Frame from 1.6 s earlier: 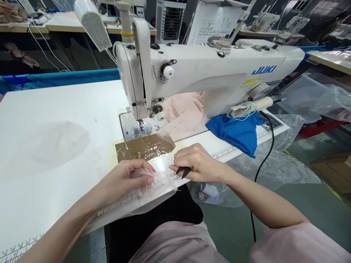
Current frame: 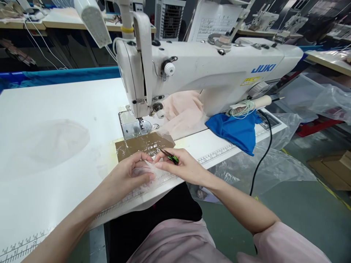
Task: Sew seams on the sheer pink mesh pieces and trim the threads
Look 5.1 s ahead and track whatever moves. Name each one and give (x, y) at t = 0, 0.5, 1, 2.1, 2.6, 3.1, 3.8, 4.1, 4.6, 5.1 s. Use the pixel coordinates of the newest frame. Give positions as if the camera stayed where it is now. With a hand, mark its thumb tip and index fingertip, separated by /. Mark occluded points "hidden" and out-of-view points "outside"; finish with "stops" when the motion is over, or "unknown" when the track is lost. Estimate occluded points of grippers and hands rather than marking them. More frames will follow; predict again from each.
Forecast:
green and black thread snips: (172, 157) (171, 156) (177, 149) (179, 145) (180, 157) (168, 158) (169, 154) (169, 150) (174, 143) (164, 142)
sheer pink mesh piece: (152, 183) (153, 182) (155, 181) (154, 172) (146, 181) (147, 187) (147, 187) (147, 188) (151, 186) (131, 208)
left hand: (156, 172)/(152, 163) (156, 175)/(148, 181) (156, 174)/(149, 181) (153, 171)/(147, 171) (138, 160)/(136, 159) (140, 165)/(142, 171) (141, 169)/(146, 175) (144, 170)/(147, 174) (145, 166)/(153, 168) (154, 172)/(144, 169)
right hand: (154, 166)/(156, 165) (152, 164)/(158, 167) (155, 154)/(162, 156) (158, 151)/(164, 153) (160, 165)/(162, 164) (147, 168)/(148, 164) (148, 165)/(150, 162) (150, 157)/(153, 160) (157, 146)/(160, 149) (146, 147)/(150, 149)

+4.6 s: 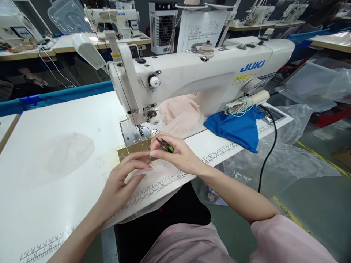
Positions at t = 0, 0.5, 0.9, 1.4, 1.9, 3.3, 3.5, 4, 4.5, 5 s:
green and black thread snips: (167, 147) (158, 147) (145, 154) (168, 151) (179, 174) (184, 163) (181, 164) (175, 174) (177, 158) (189, 162)
sheer pink mesh piece: (148, 188) (131, 210) (140, 219) (142, 218) (153, 219) (159, 193) (155, 195) (155, 199) (152, 201) (155, 206)
left hand: (143, 170)/(151, 172) (150, 175)/(143, 174) (166, 196)/(161, 201) (162, 194)/(156, 199) (170, 205)/(164, 210) (152, 176)/(159, 179) (149, 172)/(156, 179) (148, 172)/(157, 178) (159, 183)/(157, 178) (165, 180)/(160, 188)
right hand: (151, 152)/(155, 154) (141, 153)/(146, 154) (126, 168)/(137, 163) (150, 158)/(156, 159) (167, 187)/(172, 198) (168, 165)/(174, 174) (165, 164)/(169, 176) (156, 174)/(152, 174) (159, 161)/(160, 165) (171, 159)/(173, 164)

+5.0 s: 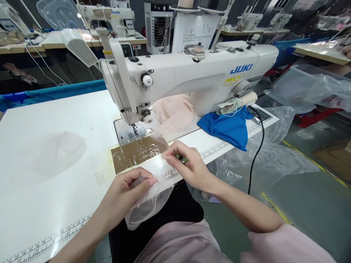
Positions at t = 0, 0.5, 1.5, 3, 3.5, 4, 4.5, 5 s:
green and black thread snips: (182, 159) (178, 170) (172, 163) (174, 166) (228, 177) (190, 170) (211, 146) (195, 132)
sheer pink mesh piece: (148, 202) (153, 192) (152, 205) (148, 207) (147, 200) (145, 194) (144, 191) (152, 176)
left hand: (158, 176)/(154, 185) (154, 172)/(151, 181) (159, 182)/(154, 189) (159, 181)/(154, 189) (149, 172)/(149, 179) (144, 173)/(144, 173) (144, 167)/(143, 167) (146, 158)/(145, 159)
right hand: (164, 155)/(166, 161) (163, 171)/(163, 174) (159, 170)/(162, 177) (159, 169)/(163, 171) (211, 182)/(208, 190) (208, 166)/(178, 162) (207, 147)/(199, 140) (154, 163)/(148, 149)

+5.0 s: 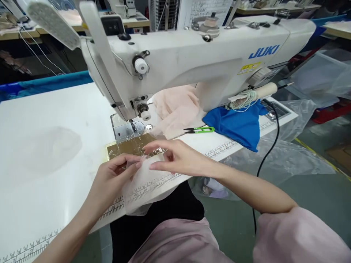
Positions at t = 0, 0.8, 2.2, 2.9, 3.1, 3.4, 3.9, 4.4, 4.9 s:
sheer pink mesh piece: (148, 183) (152, 168) (148, 146) (147, 146) (148, 146) (147, 146) (142, 149) (149, 143) (150, 142)
sheer pink mesh piece: (173, 125) (173, 125) (173, 125) (173, 125) (173, 125) (173, 125) (173, 125) (173, 123) (195, 108)
left hand: (143, 162)/(143, 161) (133, 157)/(142, 151) (140, 147)/(140, 132) (140, 146)/(138, 134) (140, 146)/(138, 134) (140, 145)/(138, 133) (133, 152)/(141, 140) (137, 146)/(141, 141) (136, 148)/(143, 140)
right hand: (151, 168)/(145, 152) (140, 138)/(140, 143) (143, 132)/(143, 134) (144, 132)/(142, 134) (145, 131)/(143, 133) (146, 130)/(141, 131) (150, 151)/(152, 149) (182, 117)/(171, 109) (212, 98)/(198, 96)

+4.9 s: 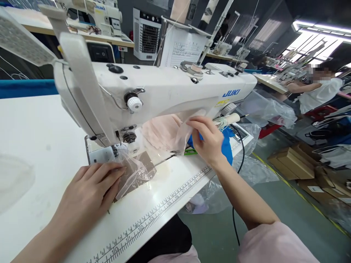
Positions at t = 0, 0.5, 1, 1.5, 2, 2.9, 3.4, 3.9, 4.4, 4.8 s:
sheer pink mesh piece: (134, 172) (132, 174) (126, 175) (128, 168) (126, 164) (125, 170) (123, 168) (122, 161) stops
sheer pink mesh piece: (183, 135) (168, 132) (165, 132) stops
left hand: (118, 182)/(126, 170) (112, 188)/(123, 173) (114, 181)/(121, 178) (114, 170)/(117, 167) (115, 166)/(115, 182) (114, 184)/(124, 173) (113, 178)/(122, 167) (109, 169)/(119, 158) (115, 176)/(121, 165) (115, 175)/(121, 164)
right hand: (198, 128)/(185, 124) (184, 126)/(170, 118) (140, 170)/(132, 173) (136, 159)/(123, 161) (133, 156)/(123, 159) (135, 167)/(129, 174) (134, 165)/(128, 169) (134, 158)/(124, 159) (131, 164)/(120, 161) (131, 165)/(120, 161)

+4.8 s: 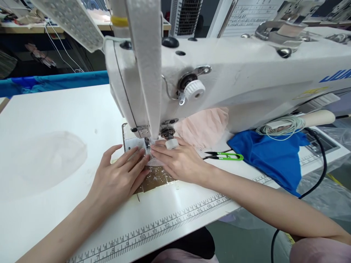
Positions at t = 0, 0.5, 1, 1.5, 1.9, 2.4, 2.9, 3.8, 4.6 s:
sheer pink mesh piece: (152, 153) (150, 152) (150, 151) (151, 151) (153, 151) (154, 157) (147, 149) (145, 151) (140, 151)
left hand: (146, 166)/(153, 156) (146, 164)/(151, 154) (145, 162)/(150, 151) (146, 162)/(150, 150) (146, 163)/(152, 153) (142, 167)/(143, 150) (148, 164)/(152, 153) (152, 169)/(153, 151) (146, 174)/(151, 162)
right hand: (162, 158)/(151, 152) (161, 156)/(151, 150) (160, 155)/(152, 149) (161, 154)/(152, 149) (154, 160)/(154, 146) (171, 149)/(159, 145) (160, 165)/(151, 167) (167, 154)/(155, 148) (163, 160)/(153, 161)

